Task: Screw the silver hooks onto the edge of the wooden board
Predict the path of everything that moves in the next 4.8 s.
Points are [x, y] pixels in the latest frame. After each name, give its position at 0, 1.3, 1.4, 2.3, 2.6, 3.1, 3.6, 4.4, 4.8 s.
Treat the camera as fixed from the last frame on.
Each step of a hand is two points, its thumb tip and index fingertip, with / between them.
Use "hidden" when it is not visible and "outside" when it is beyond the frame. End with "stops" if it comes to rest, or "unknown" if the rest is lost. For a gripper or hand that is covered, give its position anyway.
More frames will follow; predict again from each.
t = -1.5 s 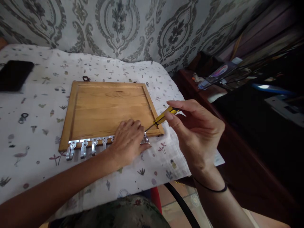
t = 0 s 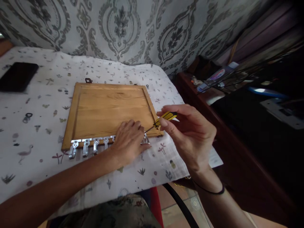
yellow and black screwdriver: [164, 119] [161, 118] [161, 117] [167, 114] [168, 113] [165, 117] [167, 118] [168, 111] [165, 115]
left hand: [150, 145]/[142, 135] [150, 145]/[142, 136] [150, 145]/[142, 136] [159, 116]/[157, 112] [170, 111]/[169, 113] [178, 109]/[167, 115] [179, 112]/[168, 117] [191, 93]/[170, 113] [189, 96]/[181, 111]
right hand: [158, 118]/[162, 109] [161, 112]/[163, 105] [162, 111]/[162, 103] [162, 116]/[166, 96] [161, 118]/[177, 85] [159, 137]/[148, 130] [154, 139]/[143, 132] stops

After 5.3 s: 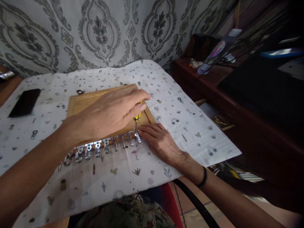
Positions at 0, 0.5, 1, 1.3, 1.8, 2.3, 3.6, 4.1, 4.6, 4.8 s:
yellow and black screwdriver: [137, 116] [140, 118] [136, 117] [136, 116] [135, 116] [139, 119] [142, 116] [142, 115] [148, 123] [143, 112]
left hand: [144, 104]/[145, 109] [155, 112]/[140, 109] [152, 108]/[133, 108] [142, 109]/[135, 113] [137, 111]/[133, 116] [151, 113]/[137, 117] [152, 117]/[134, 116] [141, 115]/[147, 119] [170, 92]/[157, 102] [161, 75]/[149, 99]

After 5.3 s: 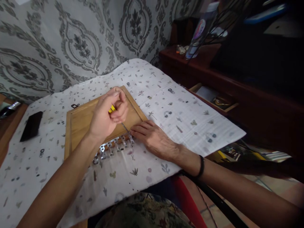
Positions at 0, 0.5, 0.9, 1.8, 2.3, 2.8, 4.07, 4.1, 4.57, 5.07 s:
yellow and black screwdriver: [114, 111] [119, 111] [119, 110] [125, 114] [129, 109] [126, 119] stops
left hand: [125, 84]/[121, 103] [120, 79]/[122, 104] [134, 92]/[126, 105] [135, 78]/[122, 103] [143, 84]/[136, 103] [130, 81]/[129, 102] [138, 89]/[131, 100] [137, 90]/[131, 100] [127, 80]/[124, 100] [128, 79]/[126, 100]

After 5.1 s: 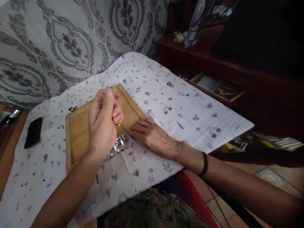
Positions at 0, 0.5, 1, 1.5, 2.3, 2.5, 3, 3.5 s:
yellow and black screwdriver: [118, 122] [113, 114] [114, 115] [120, 111] [119, 115] [111, 127] [103, 126] [103, 124]
left hand: [116, 81]/[118, 103] [120, 85]/[122, 105] [98, 89]/[113, 80] [89, 85]/[113, 73] [86, 87]/[107, 88] [103, 105]/[113, 107] [114, 138]/[128, 137] [118, 141]/[128, 139]
right hand: [133, 136]/[128, 134] [137, 133]/[128, 132] [108, 89]/[102, 84] [114, 90]/[107, 83] unknown

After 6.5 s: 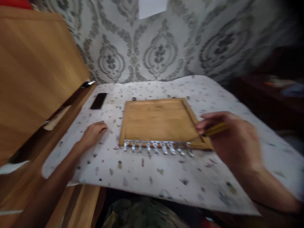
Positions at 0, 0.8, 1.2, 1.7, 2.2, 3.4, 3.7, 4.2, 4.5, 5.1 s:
yellow and black screwdriver: [212, 130] [217, 126] [216, 122] [217, 122] [209, 127] [200, 125] [200, 125] [197, 123] [198, 122] [199, 119]
left hand: [106, 128]/[107, 132] [185, 142]/[178, 143] [191, 143]/[189, 146] [189, 138]/[187, 140] [210, 118]/[222, 120] [209, 123]/[217, 118] [208, 122]/[216, 118] [204, 121]/[214, 116] [203, 120]/[213, 116] [201, 120]/[215, 115]
right hand: [217, 113]/[200, 120] [220, 101]/[196, 121] [222, 102]/[195, 119] [224, 101]/[197, 118] [209, 108]/[204, 101] [189, 164]/[188, 168] [192, 163]/[190, 169] [200, 156]/[197, 161] [196, 148]/[193, 154] [190, 147]/[188, 149]

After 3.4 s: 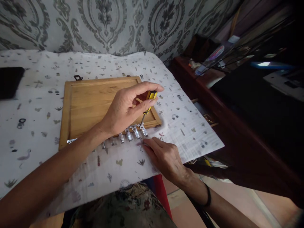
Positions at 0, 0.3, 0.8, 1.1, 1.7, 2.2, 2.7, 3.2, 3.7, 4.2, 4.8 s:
yellow and black screwdriver: [149, 104] [149, 104] [147, 102] [147, 101] [148, 98] [149, 97] [155, 101] stops
left hand: [157, 100]/[163, 94] [156, 99]/[163, 94] [153, 98]/[161, 91] [152, 98]/[160, 91] [149, 98]/[162, 91] [149, 97]/[160, 89] [153, 102]/[169, 93] [153, 103]/[173, 95] [155, 102]/[174, 94] [155, 101]/[168, 93] [157, 100]/[175, 90]
right hand: [144, 143]/[144, 146] [146, 141]/[145, 146] [151, 134]/[149, 139] [148, 127]/[147, 133] [144, 126]/[143, 129] [144, 126]/[142, 128] [142, 125]/[144, 129] [142, 127]/[143, 130] [140, 137]/[147, 135] [139, 138]/[143, 139] [143, 135]/[145, 137]

